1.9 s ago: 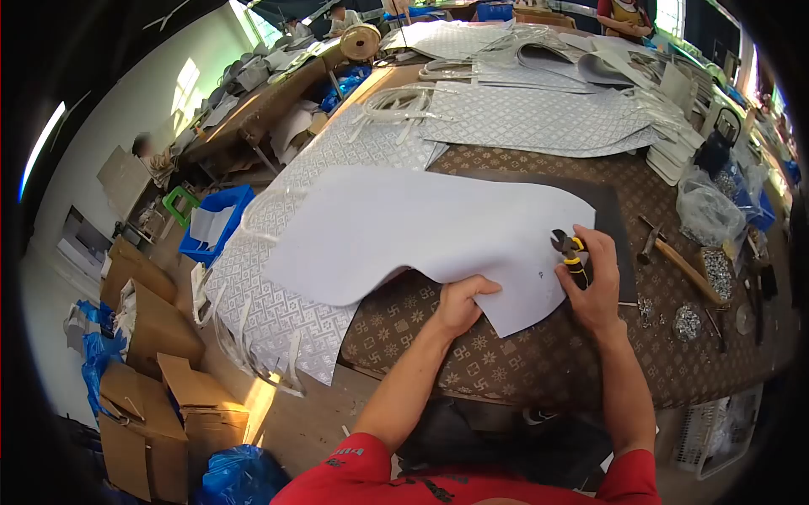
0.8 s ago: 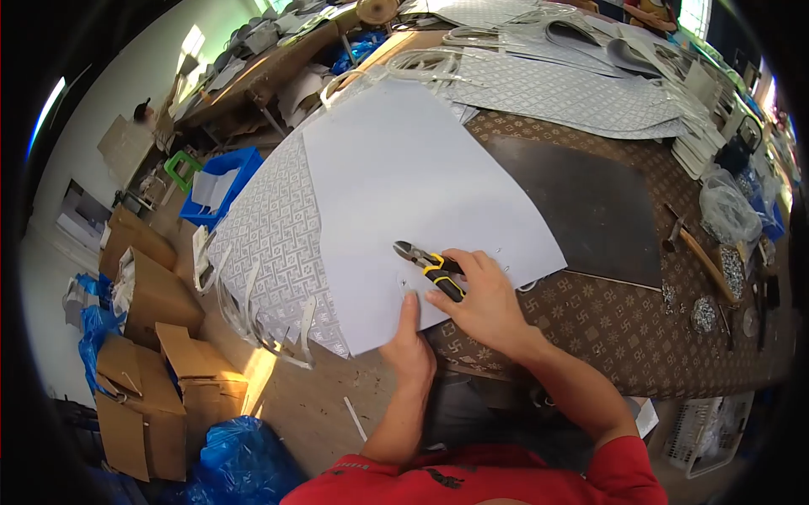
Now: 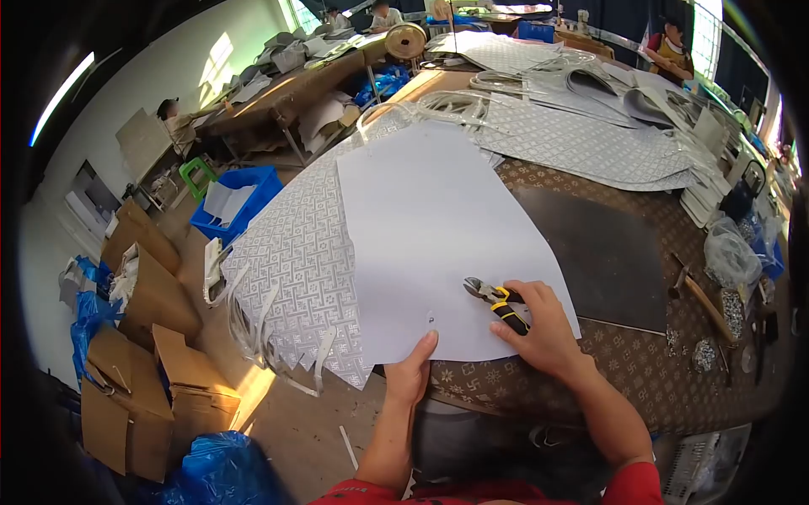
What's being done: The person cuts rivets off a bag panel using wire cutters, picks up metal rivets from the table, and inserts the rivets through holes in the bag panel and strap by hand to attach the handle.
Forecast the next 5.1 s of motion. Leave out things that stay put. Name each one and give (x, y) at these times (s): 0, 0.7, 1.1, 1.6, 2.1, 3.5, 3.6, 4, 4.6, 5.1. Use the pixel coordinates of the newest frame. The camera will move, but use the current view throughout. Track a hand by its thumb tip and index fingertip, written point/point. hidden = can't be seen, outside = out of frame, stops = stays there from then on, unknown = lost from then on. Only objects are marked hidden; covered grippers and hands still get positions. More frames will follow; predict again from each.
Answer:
yellow and black wire cutters: (498, 300) (478, 322) (476, 325) (473, 326) (478, 316) (472, 316) (472, 316) (476, 309) (534, 314) (576, 357)
left hand: (433, 336)/(413, 307) (435, 335)/(424, 317) (438, 337)/(427, 321) (438, 335)/(422, 320) (445, 340)/(434, 331) (440, 333)/(430, 319) (440, 333)/(431, 320) (445, 333)/(433, 320) (441, 322)/(419, 298) (446, 336)/(420, 308)
right hand: (497, 327)/(509, 287) (500, 338)/(483, 297) (495, 347)/(480, 299) (487, 348)/(480, 298) (495, 343)/(485, 300) (487, 337)/(473, 291) (486, 334)/(473, 292) (490, 319)/(484, 299) (540, 328)/(544, 311) (580, 376)/(584, 345)

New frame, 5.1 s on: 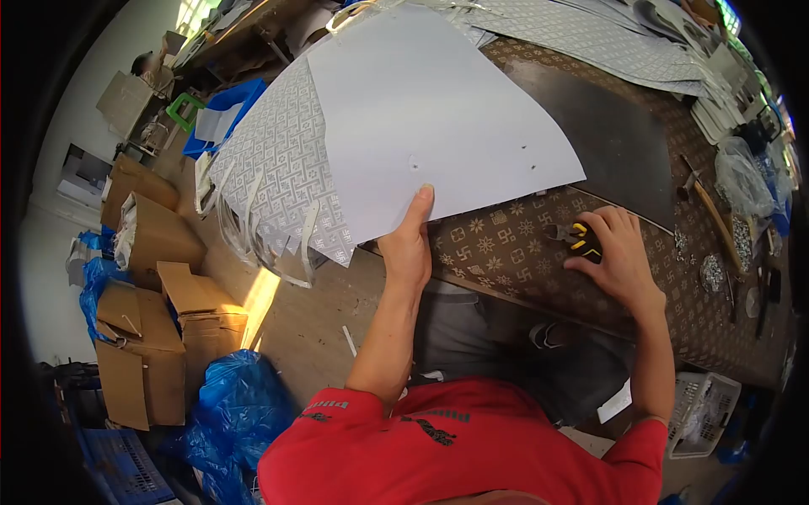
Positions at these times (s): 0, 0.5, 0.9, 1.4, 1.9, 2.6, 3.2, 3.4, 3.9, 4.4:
white bag panel with handles: (423, 114) (436, 125) (446, 126) (454, 111) (458, 125) (449, 127) (466, 134) stops
small metal rivet: (415, 165) hidden hidden hidden hidden hidden (479, 338) (506, 345) hidden hidden
small metal rivet: (532, 165) (562, 181) (569, 187) (563, 178) (571, 180) (584, 184) (585, 186) hidden hidden hidden
left hand: (428, 191)/(401, 165) (427, 228)/(421, 192) (428, 217)/(441, 187) (435, 209)/(459, 183) (471, 241)/(445, 193) (438, 218)/(447, 205) (502, 342)/(506, 323) (525, 356)/(531, 335) (606, 395)/(613, 382) (551, 269)/(571, 255)
right hand: (583, 257)/(586, 218) (458, 251)/(455, 181) (462, 255)/(462, 197) (460, 230)/(471, 201) (484, 237)/(487, 218) (492, 249)/(488, 219) (510, 357)/(514, 337) (534, 366)/(538, 352) (613, 396)/(616, 396) (638, 435)/(637, 431)

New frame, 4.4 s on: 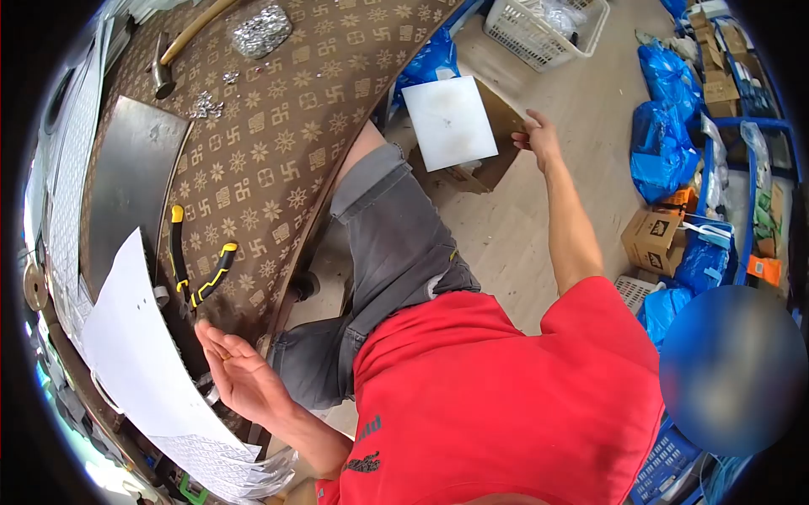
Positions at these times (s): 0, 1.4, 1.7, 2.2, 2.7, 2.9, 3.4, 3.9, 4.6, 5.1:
white bag panel with handles: (139, 351) (154, 409) (147, 402) (141, 384) (149, 380) (144, 383) (148, 383) (145, 385) stops
yellow and black wire cutters: (192, 278) (204, 282) (205, 280) (151, 219) (133, 296) (144, 299) (144, 316) (143, 322) (151, 315) (145, 319)
left hand: (209, 359)/(197, 325) (166, 395)/(160, 394) (152, 383)/(150, 383) (140, 345)/(139, 339) (152, 342)/(151, 336) (138, 355)/(137, 345) (139, 354)/(136, 347) (139, 357)/(134, 350) (140, 352)/(138, 342) (132, 364)/(130, 347)
right hand: (527, 119)/(522, 115) (218, 307)/(169, 272) (222, 304)/(173, 270) (149, 263)/(144, 220) (145, 316)/(108, 305) (155, 308)/(118, 301) (157, 320)/(118, 317) (155, 324)/(118, 324) (168, 314)/(128, 312) (161, 321)/(121, 312)

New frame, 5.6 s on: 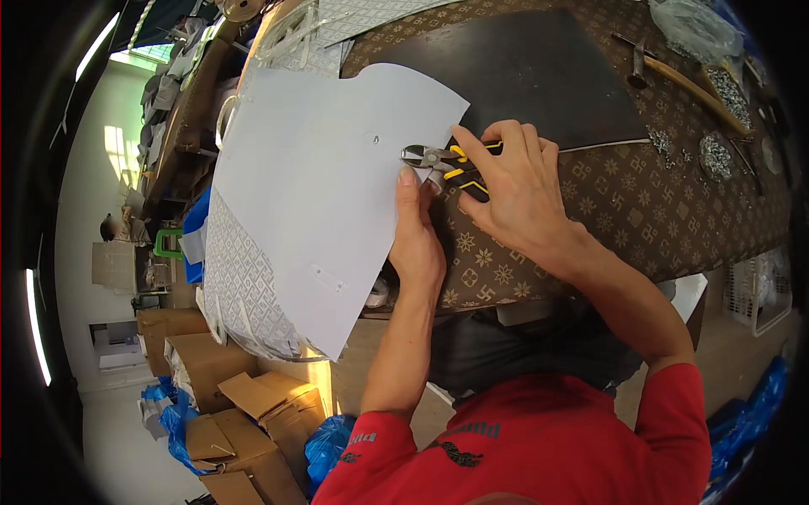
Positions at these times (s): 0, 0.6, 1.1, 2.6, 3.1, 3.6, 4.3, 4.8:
white bag panel with handles: (322, 183) (321, 182) (319, 184) (305, 198) (299, 209) (287, 217) (290, 213) (288, 208)
yellow and black wire cutters: (453, 163) (452, 164) (450, 163) (448, 169) (449, 170) (442, 189) (444, 173) (444, 175)
left hand: (401, 175)/(403, 156) (404, 175)/(404, 158) (404, 179)/(405, 162) (409, 181)/(417, 175) (411, 177)/(424, 174) (408, 180)/(423, 182) stops
right hand: (476, 192)/(460, 133) (475, 195)/(464, 131) (476, 194)/(462, 131) (470, 192)/(450, 145) (464, 190)/(446, 142) (469, 218)/(450, 161) (482, 198)/(456, 140) (480, 210)/(456, 152)

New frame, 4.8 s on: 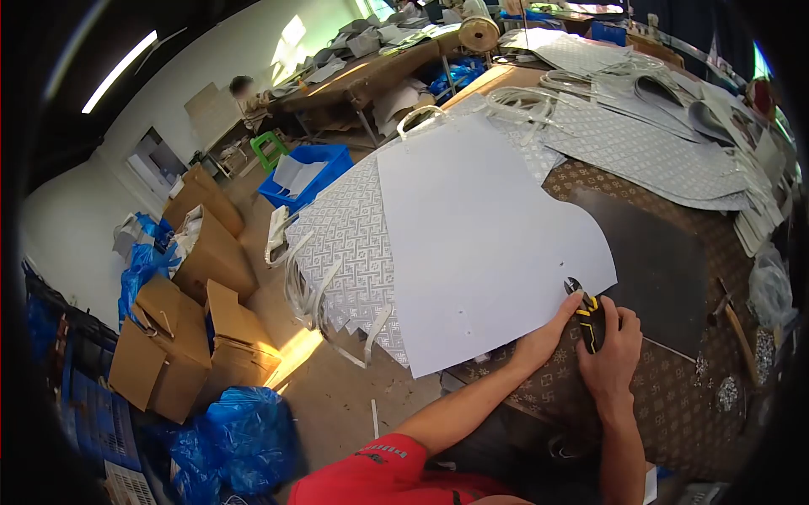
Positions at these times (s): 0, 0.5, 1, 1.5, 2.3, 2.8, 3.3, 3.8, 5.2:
white bag panel with handles: (478, 242) (480, 240) (485, 247) (504, 251) (496, 260) (500, 262) (502, 260) (494, 261) (477, 241)
yellow and black wire cutters: (587, 307) (586, 307) (584, 308) (581, 306) (578, 302) (620, 355) (620, 360) (688, 367) (661, 369)
left hand: (576, 295)/(572, 299) (577, 297)/(571, 296) (573, 302)/(567, 296) (571, 298)/(572, 288) (577, 304)/(580, 297) (580, 299)/(585, 287) (588, 310)/(585, 286) (580, 306)/(577, 294) (558, 305)/(560, 288)
right hand: (586, 342)/(606, 299) (589, 338)/(609, 293) (588, 337)/(608, 293) (590, 339)/(612, 293) (589, 334)/(604, 307) (623, 374)/(643, 342) (605, 369)/(628, 336) (645, 356)/(655, 340) outside

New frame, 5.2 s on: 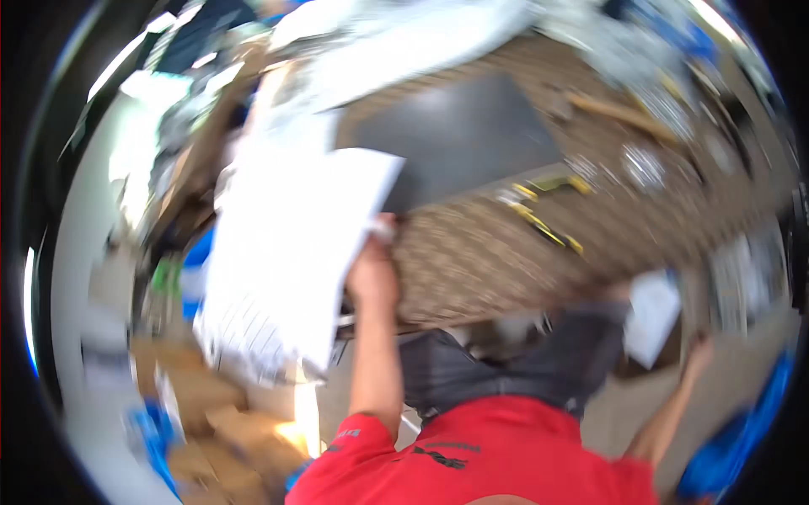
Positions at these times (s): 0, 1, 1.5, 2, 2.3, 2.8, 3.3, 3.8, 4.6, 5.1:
white bag panel with handles: (288, 234) (313, 242) (306, 248) (294, 244) (294, 242) (293, 243) (306, 234) stops
small metal rivet: hidden (372, 216) hidden hidden hidden hidden hidden hidden (566, 402) hidden
left hand: (371, 229)/(366, 215) (363, 243)/(363, 232) (367, 241)/(371, 231) (362, 242)/(366, 227) (362, 237)/(365, 225) (374, 268)/(377, 256) (427, 298)/(425, 279) (530, 349)/(536, 330) (557, 374)/(561, 366) (548, 369)/(552, 360)
right hand: (695, 330)/(696, 327) (686, 319)/(686, 323) (375, 252)/(350, 225) (365, 244)/(342, 225) (371, 242)/(351, 223) (387, 233)/(369, 221) (448, 299)/(435, 284) (549, 347)/(541, 340) (590, 382)/(588, 375) (569, 401)/(573, 395)

